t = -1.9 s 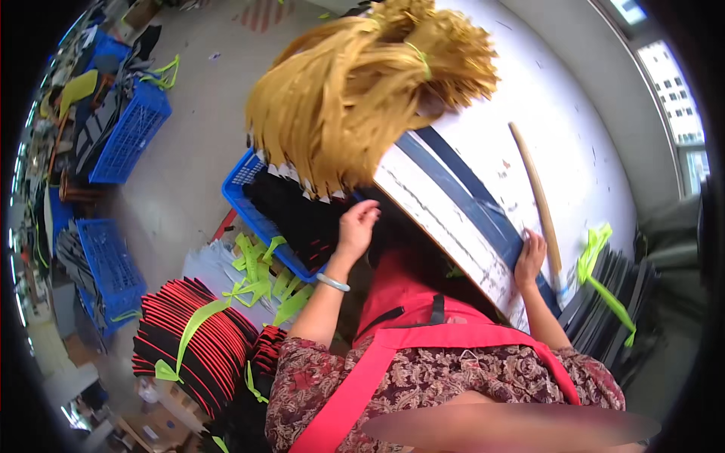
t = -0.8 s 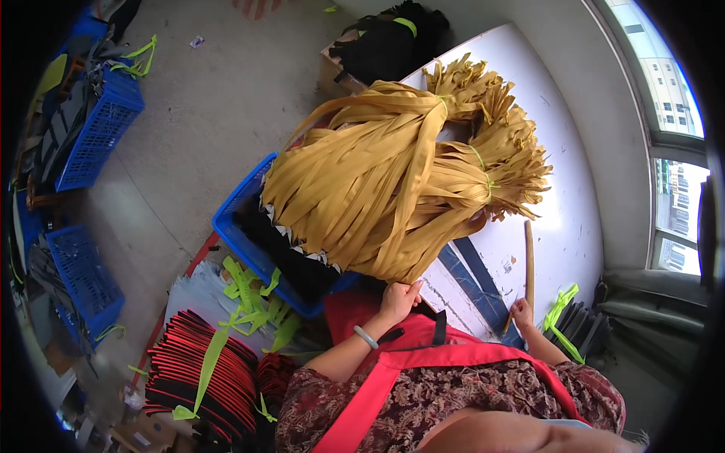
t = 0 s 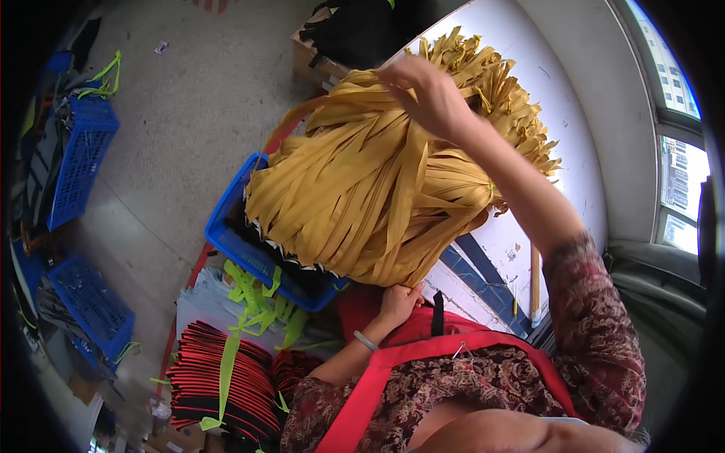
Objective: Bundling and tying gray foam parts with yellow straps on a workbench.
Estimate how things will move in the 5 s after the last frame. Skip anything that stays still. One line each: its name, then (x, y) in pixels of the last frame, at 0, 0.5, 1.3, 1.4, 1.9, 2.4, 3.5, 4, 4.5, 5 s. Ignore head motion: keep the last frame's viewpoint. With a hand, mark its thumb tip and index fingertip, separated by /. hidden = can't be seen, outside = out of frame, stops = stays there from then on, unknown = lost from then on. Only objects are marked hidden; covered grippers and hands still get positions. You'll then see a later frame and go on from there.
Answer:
single gray foam strip: hidden hidden hidden hidden hidden hidden (564, 335) (575, 335) (561, 328) (549, 305)
left hand: (423, 284)/(419, 300) (424, 288)/(424, 282) (419, 301)/(414, 307) (421, 321)/(417, 328) (341, 136)/(337, 118) (340, 138)/(338, 124) (356, 134)/(352, 120) (523, 313)/(529, 309) (533, 301)/(532, 296) (529, 295)/(532, 285)
right hand: (391, 83)/(387, 80) (391, 90)/(400, 94) (393, 82)/(401, 83) (393, 84)/(401, 84) (392, 91)/(401, 94) (392, 94)/(399, 97) (497, 288)/(496, 282) (525, 329)/(530, 323) (527, 327)/(538, 321) (463, 346)/(461, 343)

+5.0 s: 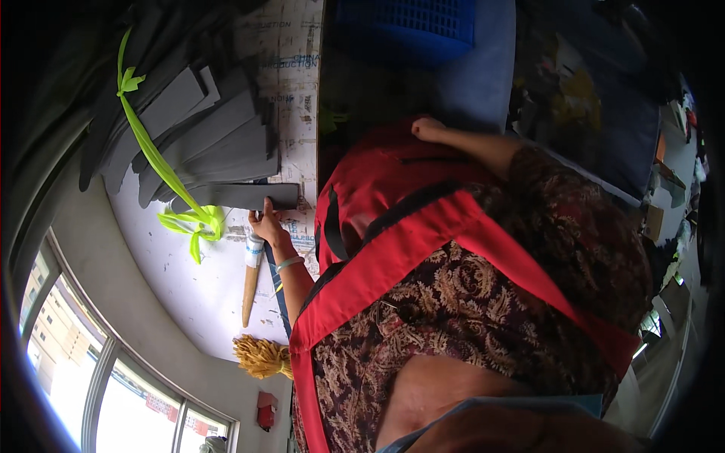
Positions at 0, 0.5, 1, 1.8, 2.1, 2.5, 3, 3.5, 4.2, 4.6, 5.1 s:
neon yellow strap: (161, 164) (161, 164) (161, 164) (213, 203) (212, 190) (189, 178) (198, 208) (205, 212) (226, 214) (230, 209) (233, 210)
single gray foam strip: (240, 196) (219, 226) (209, 303) (240, 329) (240, 329) (240, 329) hidden hidden hidden hidden hidden
left hand: (267, 199)/(256, 201) (251, 210)/(247, 203) (251, 221)/(253, 218) (273, 266)/(274, 262) (241, 273)/(239, 273) (221, 272)/(221, 268) (235, 302)/(233, 294) (229, 296)/(230, 286) (231, 295)/(230, 296) (231, 289)/(229, 279) (234, 282)/(230, 275)
right hand: (414, 134)/(413, 135) (401, 127)/(398, 127) (335, 250)/(331, 242) (163, 226)/(151, 242) (171, 213)/(153, 231) (97, 232)/(87, 235) (225, 310)/(218, 305) (223, 306)/(229, 299) (137, 246)/(153, 244) (200, 299)/(193, 299) (258, 284)/(254, 281)

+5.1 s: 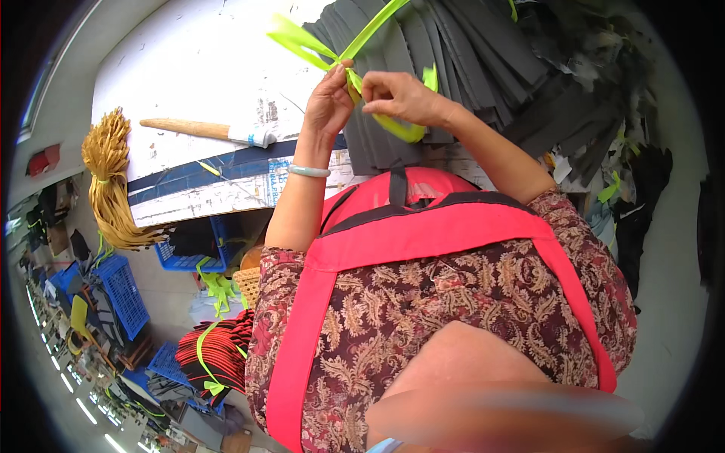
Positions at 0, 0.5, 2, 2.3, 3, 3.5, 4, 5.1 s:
neon yellow strap: (346, 62) (363, 72) (370, 69) (358, 72) (351, 72) (352, 76) (352, 85) (332, 67)
left hand: (336, 67)/(347, 61) (348, 78)/(355, 65) (358, 79)/(366, 81) (358, 77)/(371, 73) (351, 86)/(351, 81) (344, 84)/(348, 81) (345, 98)/(357, 88) (321, 83)/(333, 68)
right hand: (369, 107)/(372, 100) (383, 84)/(383, 77) (373, 83)/(370, 84) (375, 75)/(377, 75) (359, 85)/(357, 83) (356, 83)/(356, 92) (350, 97)/(346, 89) (359, 83)/(359, 66)

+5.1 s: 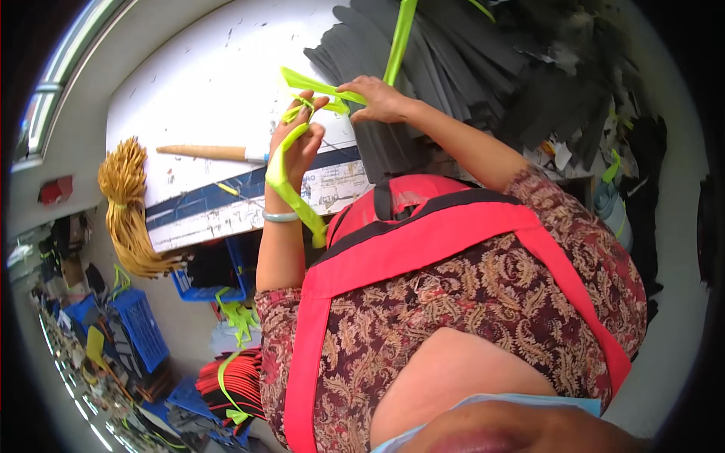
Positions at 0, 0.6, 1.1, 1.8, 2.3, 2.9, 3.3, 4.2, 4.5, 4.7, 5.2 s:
neon yellow strap: (314, 96) (322, 106) (317, 113) (328, 122) (331, 109) (349, 123) (357, 92) (347, 87) (374, 161) (355, 170) (336, 121)
left hand: (301, 113)/(311, 97) (301, 112)/(314, 109) (302, 119)/(313, 113) (329, 125)/(332, 111) (309, 133)/(310, 125) (336, 109)/(338, 99) (357, 103)/(339, 80) (296, 150)/(295, 142) (318, 218)/(320, 217) (301, 268)/(303, 267) (301, 144)/(286, 126)
right hand: (345, 107)/(342, 91) (344, 124)/(339, 123) (347, 101)/(341, 97) (340, 121)/(333, 111) (330, 79)/(315, 76) (311, 95)/(291, 87) (430, 9)/outside (483, 1)/outside (474, 37)/(475, 33) (459, 38)/(459, 35) (454, 40)/(454, 40)

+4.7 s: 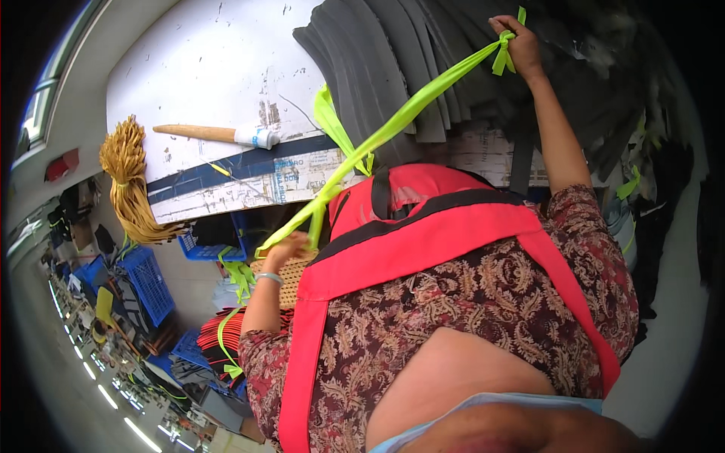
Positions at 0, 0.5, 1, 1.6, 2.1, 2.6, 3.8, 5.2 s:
neon yellow strap: (368, 147) (352, 96) (353, 80) (347, 29) (341, 38) (320, 67) (326, 45) (329, 45)
stack of gray foam parts: (391, 68) (391, 68) (391, 68) (391, 68) (460, 36) (443, 44) (391, 53) (398, 61)
left hand: (305, 240)/(307, 240) (313, 116)/(299, 96) (343, 142)/(359, 122) (335, 80)/(343, 73) (339, 49)/(349, 55) (372, 65)/(370, 49) (284, 47)/(301, 55) (279, 50)/(290, 68)
right hand: (492, 22)/(493, 20) (486, 24)/(486, 24) (499, 29)/(495, 23) (496, 4)/(488, 11) (373, 59)/(360, 51) (318, 69)/(322, 68) (414, 72)/(419, 24) (415, 134)/(404, 124)

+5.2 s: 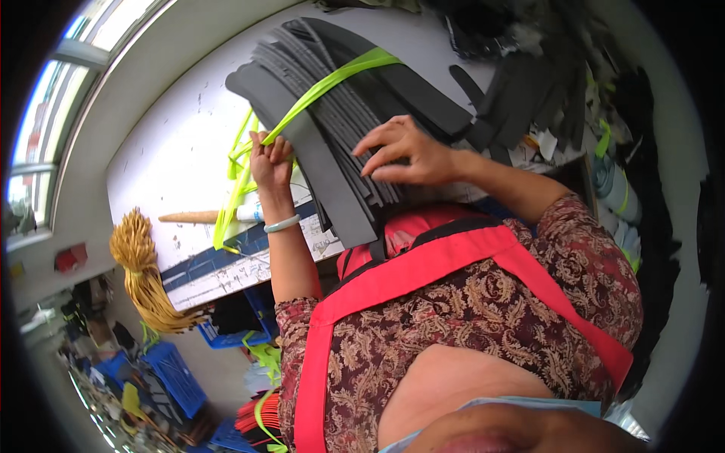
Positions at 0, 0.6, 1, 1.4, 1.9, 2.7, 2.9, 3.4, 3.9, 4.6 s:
neon yellow strap: (289, 118) (291, 131) (288, 143) (301, 140) (308, 138) (273, 141) (250, 152) (254, 142) (265, 135) (260, 142)
stack of gray foam parts: (346, 119) (332, 122) (319, 121) (335, 118) (359, 121) (329, 160) stops
left hand: (247, 133)/(261, 148) (259, 128)/(278, 141) (250, 145)/(275, 156) (260, 146)/(284, 153) (272, 144)/(294, 152) (256, 134)/(273, 137) (301, 130)/(289, 128) (249, 112)/(262, 105) (299, 130)/(306, 134) (323, 119)/(326, 102)
right hand: (385, 179)/(373, 174) (225, 83)/(232, 72) (228, 49)/(232, 43) (280, 7)/(286, 15) (435, 66)/(417, 71) (286, 134)/(276, 119) (255, 105)/(267, 119) (278, 144)/(285, 140) (269, 120)/(278, 125) (258, 157)/(252, 149)

